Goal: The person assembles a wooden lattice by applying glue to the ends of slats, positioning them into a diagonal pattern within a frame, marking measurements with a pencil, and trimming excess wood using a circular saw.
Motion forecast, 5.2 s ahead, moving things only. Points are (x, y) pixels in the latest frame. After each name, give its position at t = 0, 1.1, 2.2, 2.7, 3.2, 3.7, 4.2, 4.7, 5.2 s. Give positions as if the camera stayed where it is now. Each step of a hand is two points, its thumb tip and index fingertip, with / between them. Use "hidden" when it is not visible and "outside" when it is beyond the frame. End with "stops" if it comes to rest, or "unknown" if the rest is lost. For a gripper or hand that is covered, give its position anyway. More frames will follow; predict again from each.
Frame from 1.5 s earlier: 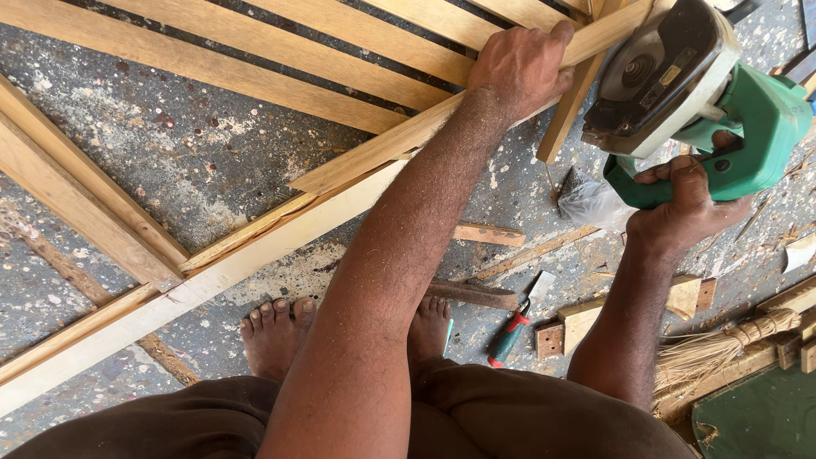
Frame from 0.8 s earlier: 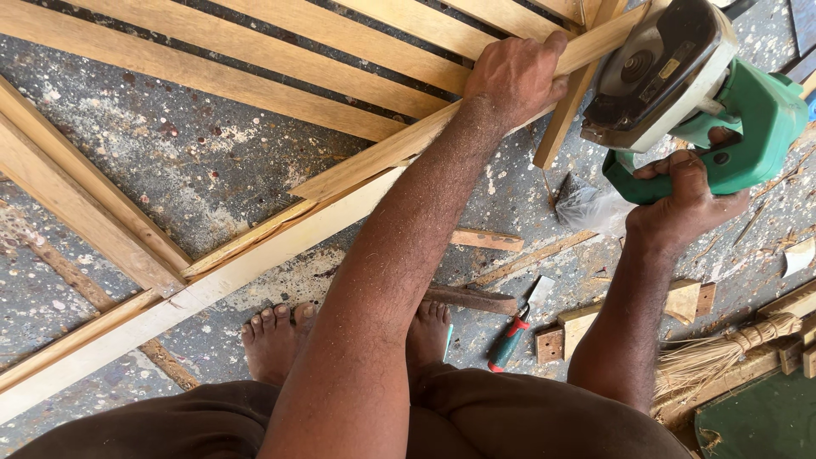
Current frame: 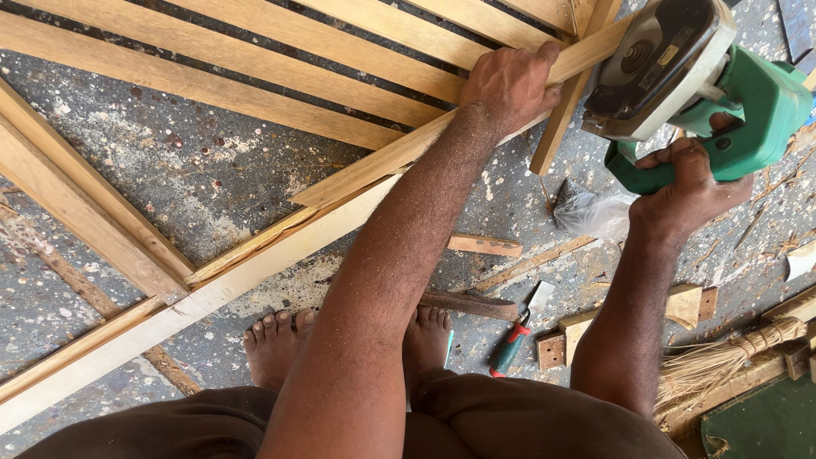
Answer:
green circular saw: (695, 96) (790, 257) hidden hidden hidden hidden hidden hidden hidden
wooden slat with angled ends: (465, 117) (450, 65) (321, 68) (350, 78) (374, 87) (396, 95) (277, 158) (234, 128) (209, 123)
left hand: (556, 87)/(547, 48) (529, 76)/(513, 37) (356, 113)/(364, 58) unknown
right hand: (686, 150)/(714, 114) (784, 308)/(781, 304) unknown

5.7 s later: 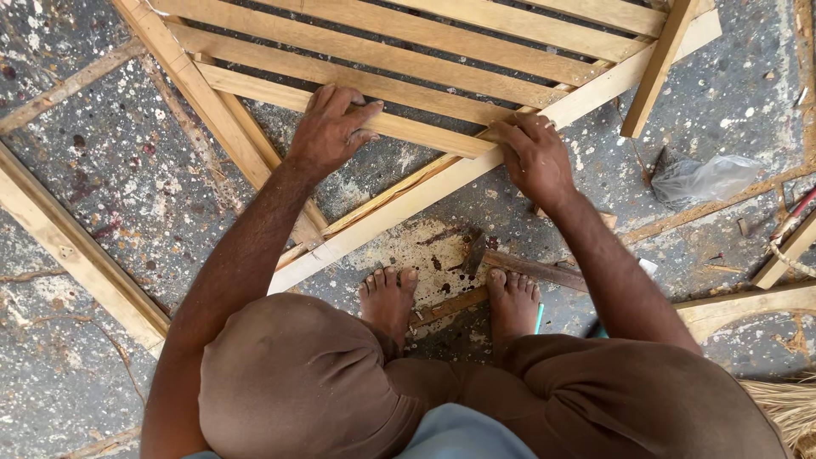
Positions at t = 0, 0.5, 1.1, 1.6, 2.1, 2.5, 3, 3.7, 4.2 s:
wooden slat with angled ends: (347, 112) (347, 110) (343, 106) (344, 106) (343, 105) (343, 105) (343, 109) (324, 108) (324, 108)
left hand: (376, 142)/(380, 108) (377, 140)/(380, 107) (374, 135)/(379, 106) (375, 120)/(382, 100) (374, 130)/(379, 97) (370, 125)/(372, 97) (364, 129)/(356, 93) (406, 154)/(403, 125) (419, 146)/(412, 123)
right hand: (503, 140)/(497, 127) (502, 134)/(503, 124) (499, 137)/(502, 127) (503, 139)/(503, 116) (504, 140)/(507, 109) (514, 149)/(518, 116) (550, 181)/(555, 164) (567, 190)/(573, 170) (673, 87)/(675, 61)

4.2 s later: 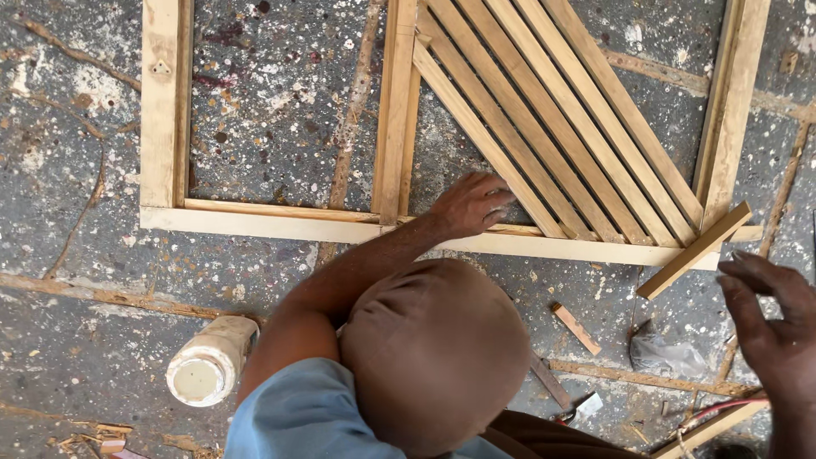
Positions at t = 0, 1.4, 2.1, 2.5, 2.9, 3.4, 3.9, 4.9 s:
white glue jar: (210, 363) (210, 363) (214, 356) (223, 326) (456, 168) (628, 187) (625, 208) (581, 219)
left hand: (500, 215)/(510, 197) (449, 225)/(439, 188) (249, 390)/(162, 352) (255, 344)/(185, 313) (422, 219)/(426, 142) (554, 219)/(610, 230) (613, 234)/(665, 287) (582, 265)/(624, 309)
right hand: (727, 284)/(737, 270) (581, 310)/(573, 278) (597, 295)/(589, 267) (579, 301)/(576, 270) (592, 303)/(591, 271) (574, 272)/(579, 226) (554, 256)/(575, 230) (530, 250)/(546, 231)

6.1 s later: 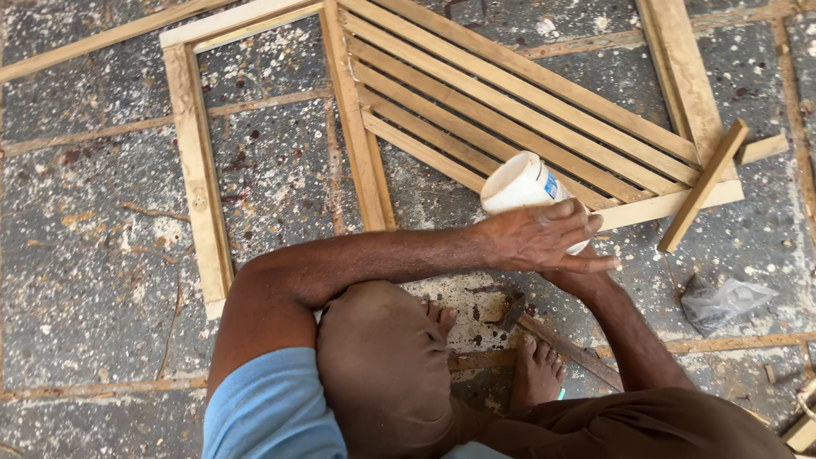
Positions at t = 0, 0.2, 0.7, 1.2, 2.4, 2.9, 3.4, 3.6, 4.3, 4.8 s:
wooden slat with angled ends: (442, 166) (442, 166) (442, 166) (442, 166) (443, 178) (490, 196) (458, 215) (454, 214) (445, 216) (442, 214)
white glue jar: (533, 198) (532, 201) (526, 208) (480, 158) (274, 201) stops
left hand: (540, 232)/(610, 262) (540, 231)/(608, 266) (531, 238)/(597, 254) (471, 197)/(464, 125) (470, 201)/(486, 189) (524, 195)/(543, 178) (541, 214)/(541, 206) (538, 211)/(537, 204) (532, 214)/(531, 205) (527, 208)/(525, 202)
right hand: (542, 238)/(549, 219) (533, 247)/(539, 225) (513, 263)/(516, 241) (542, 252)/(530, 244) (590, 285)/(588, 269) (669, 268)/(693, 240) (670, 260)/(630, 220) (682, 253)/(641, 223) (680, 233)/(624, 204) (684, 241)/(640, 217)

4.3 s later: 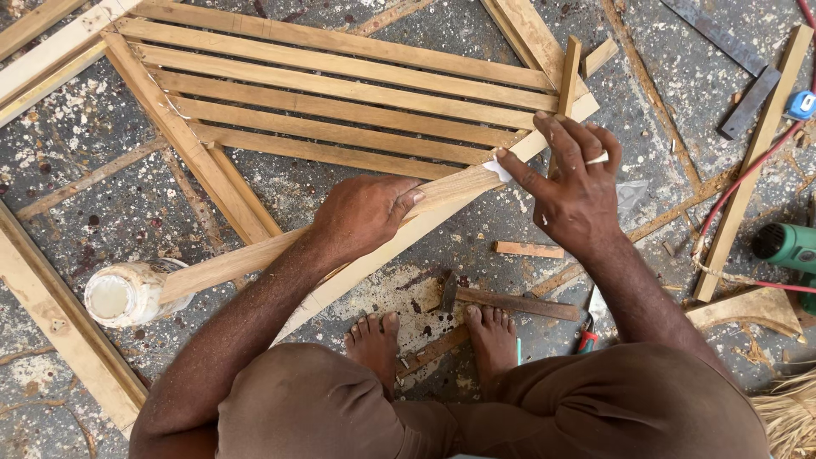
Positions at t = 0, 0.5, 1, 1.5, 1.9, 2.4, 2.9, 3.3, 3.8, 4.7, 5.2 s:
wooden slat with angled ends: (338, 229) (332, 231) (327, 237) (327, 238) (374, 215) (368, 216) (364, 217) (365, 217) (361, 221) (334, 189) (360, 193)
left hand: (418, 199)/(416, 188) (409, 196)/(408, 188) (408, 199)/(408, 190) (403, 201)/(399, 193) (401, 211)/(402, 193) (394, 212)/(402, 176) (388, 210)/(396, 175) (388, 211)/(396, 178) (388, 211)/(395, 177) (360, 177)/(353, 148) (368, 138)/(361, 145)
right hand: (554, 165)/(497, 157) (559, 172)/(515, 163) (543, 175)/(498, 160) (536, 187)/(493, 170) (526, 204)/(523, 147) (521, 186)/(504, 129) (518, 183)/(489, 140) (529, 166)/(500, 118) (533, 164)/(508, 114) (521, 193)/(521, 150) (515, 218)/(515, 185)

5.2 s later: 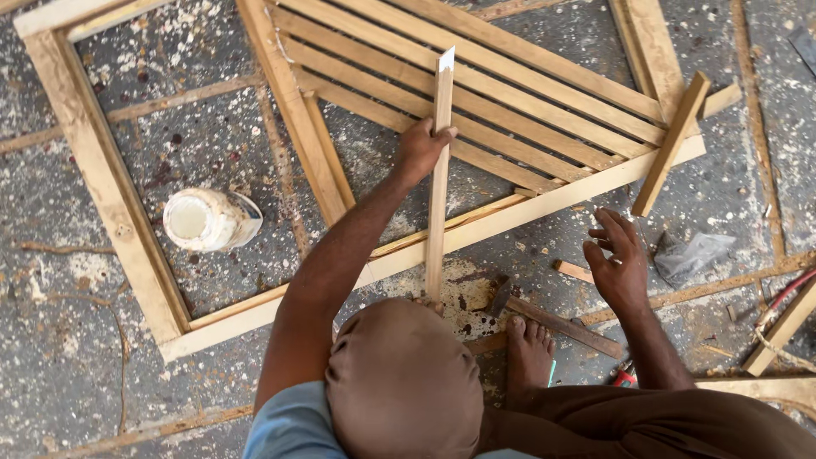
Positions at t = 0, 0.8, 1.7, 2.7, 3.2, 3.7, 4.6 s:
wooden slat with angled ends: (439, 179) (416, 169) (416, 169) (416, 169) (416, 169) (454, 170) (462, 100)
white glue jar: (210, 219) (210, 212) (283, 205) (290, 192) (227, 215) stops
left hand: (458, 126)/(447, 131) (261, 220)/(174, 211) (307, 220)/(293, 177) (325, 224)/(254, 181) (333, 261)/(303, 251) (444, 194)/(431, 178) (445, 60)/(470, 57)
right hand: (588, 244)/(597, 211) (646, 216)/(648, 199) (367, 202)/(358, 184) (378, 205)/(363, 185) (484, 198)/(466, 167) (568, 268)/(536, 222) (563, 266)/(551, 205)

